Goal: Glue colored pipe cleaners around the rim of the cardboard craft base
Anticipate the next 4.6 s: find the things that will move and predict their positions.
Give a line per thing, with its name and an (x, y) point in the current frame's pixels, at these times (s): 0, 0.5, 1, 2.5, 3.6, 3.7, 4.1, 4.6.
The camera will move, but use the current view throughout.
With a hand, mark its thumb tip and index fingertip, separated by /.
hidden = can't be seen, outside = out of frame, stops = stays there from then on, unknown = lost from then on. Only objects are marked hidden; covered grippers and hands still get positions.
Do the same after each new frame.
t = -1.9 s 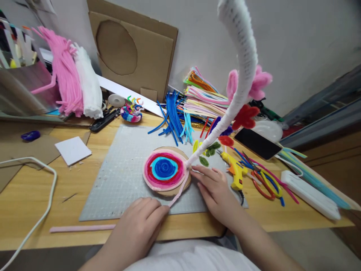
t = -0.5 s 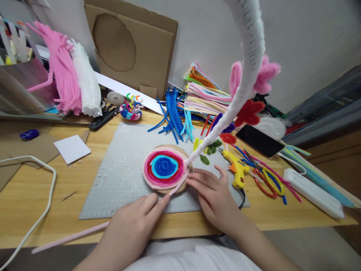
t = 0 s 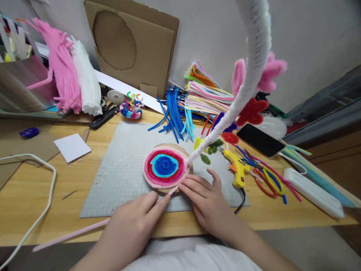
light pink pipe cleaner: (104, 224) (102, 214) (101, 199) (102, 193) stops
left hand: (153, 211)/(170, 196) (153, 201)/(166, 193) (148, 196)/(159, 192) (145, 191)/(159, 191) stops
right hand: (191, 197)/(176, 187) (189, 197)/(172, 190) (187, 198)/(172, 190) (195, 197)/(185, 183) (198, 186)/(187, 171) (197, 189)/(186, 175) (190, 192)/(185, 184) (177, 223)/(181, 229)

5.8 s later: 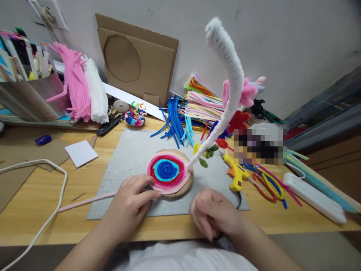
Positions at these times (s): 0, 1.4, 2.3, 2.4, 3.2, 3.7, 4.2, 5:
round cardboard craft base with colored spiral and white flower stem: (169, 172) (169, 173) (168, 172) (167, 172) (168, 173) (168, 169) (166, 165) (167, 166)
light pink pipe cleaner: (108, 195) (110, 196) (106, 196) (107, 195) (113, 183) (117, 189) (119, 208) (116, 185)
left hand: (150, 194)/(161, 195) (151, 194)/(161, 196) (149, 194)/(161, 195) (149, 193)/(161, 195) (148, 191)/(161, 194) (154, 192)/(166, 191) (161, 190)/(168, 187) (156, 189)/(170, 187)
right hand: (191, 201)/(199, 237) (176, 209)/(170, 203) (175, 191)/(170, 188) (174, 189)/(172, 191) (192, 188)/(187, 182) (181, 185)/(190, 171) (181, 182)/(180, 181) (180, 192)/(171, 186)

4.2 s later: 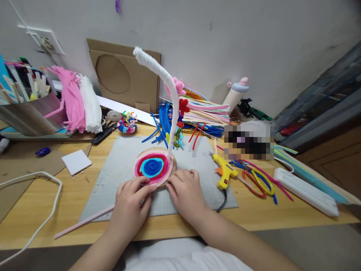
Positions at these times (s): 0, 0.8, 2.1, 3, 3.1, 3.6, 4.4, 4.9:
round cardboard craft base with colored spiral and white flower stem: (154, 168) (153, 169) (153, 168) (153, 168) (155, 168) (153, 169) (156, 193) (161, 180)
light pink pipe cleaner: (107, 211) (104, 189) (110, 176) (105, 183) (106, 182) (106, 183) (75, 242) (73, 209)
left hand: (148, 192)/(156, 189) (142, 192)/(157, 189) (151, 187)/(152, 189) (149, 187)/(154, 188) (149, 187)/(153, 187) (141, 185)/(155, 187) (140, 211)/(161, 207) (144, 189)/(157, 183)
right hand: (169, 183)/(168, 183) (164, 193)/(156, 187) (167, 198)/(155, 190) (172, 192)/(159, 179) (172, 193)/(159, 179) (169, 186)/(171, 164) (179, 211)/(176, 188) (182, 192)/(170, 180)

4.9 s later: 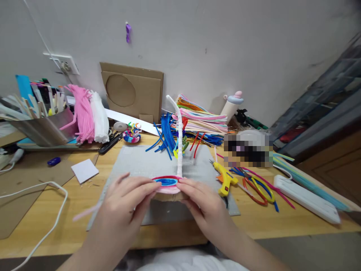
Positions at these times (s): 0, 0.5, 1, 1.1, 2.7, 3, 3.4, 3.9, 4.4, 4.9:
round cardboard craft base with colored spiral and white flower stem: (167, 186) (166, 182) (170, 189) (172, 189) (170, 191) (172, 185) (172, 182) (173, 182) (171, 182) (169, 181)
light pink pipe cleaner: (93, 210) (104, 198) (152, 225) (155, 229) (165, 226) (157, 225) (155, 223) (158, 225) (161, 230) (161, 230)
scissors with red and yellow handles: (255, 186) (255, 186) (255, 186) (255, 186) (288, 169) (239, 207) (230, 214) (217, 224) (204, 213) (188, 204)
left hand: (152, 193)/(163, 188) (152, 217)/(161, 216) (168, 204)/(178, 193) (172, 206)/(183, 194) (176, 215)/(174, 208) (174, 202)/(171, 199) (173, 201)/(170, 195) (169, 197)/(172, 198) (168, 196)/(173, 198) (167, 195)/(174, 197)
right hand: (186, 198)/(175, 186) (189, 191)/(178, 180) (189, 201)/(176, 192) (190, 202)/(180, 192) (280, 169)/(273, 177) (266, 220)/(233, 254) unknown

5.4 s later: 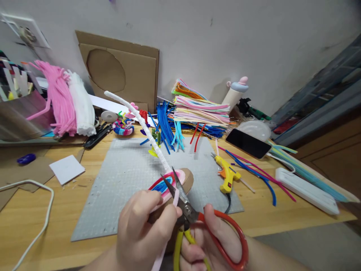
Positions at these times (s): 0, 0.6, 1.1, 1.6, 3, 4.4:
round cardboard craft base with colored spiral and white flower stem: (168, 185) (167, 190) (169, 189) (167, 189) (151, 185) (150, 184)
light pink pipe cleaner: (160, 256) (147, 249) (148, 244) (153, 241) (148, 253) (193, 177)
scissors with red and yellow handles: (192, 216) (259, 164) (250, 165) (251, 169) stops
left hand: (165, 206)/(176, 207) (154, 212)/(160, 218) (153, 207)/(159, 215) (156, 206)/(162, 211) (154, 212)/(159, 207) (157, 211)/(165, 209)
right hand: (209, 197)/(199, 257) (252, 167)/(258, 169) (251, 168)/(252, 165) (187, 205)/(179, 194) (164, 205)/(162, 208) (180, 184)/(181, 185)

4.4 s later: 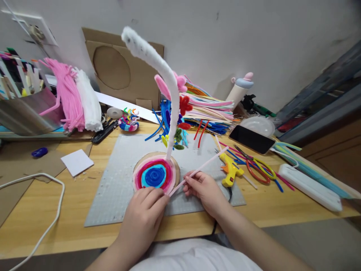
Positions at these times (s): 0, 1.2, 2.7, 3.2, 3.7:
light pink pipe cleaner: (197, 171) (204, 251) (208, 247) (213, 247) (222, 246)
yellow hot glue gun: (231, 168) (228, 165) (208, 183) (206, 194) (198, 200)
left hand: (163, 202)/(170, 200) (168, 219)/(174, 214) (165, 218)/(168, 215) (160, 217)/(166, 214) (158, 217)/(165, 215)
right hand: (184, 177)/(185, 179) (228, 168)/(238, 182) (201, 196)/(200, 196) (201, 202)/(197, 200) (193, 207)/(186, 202)

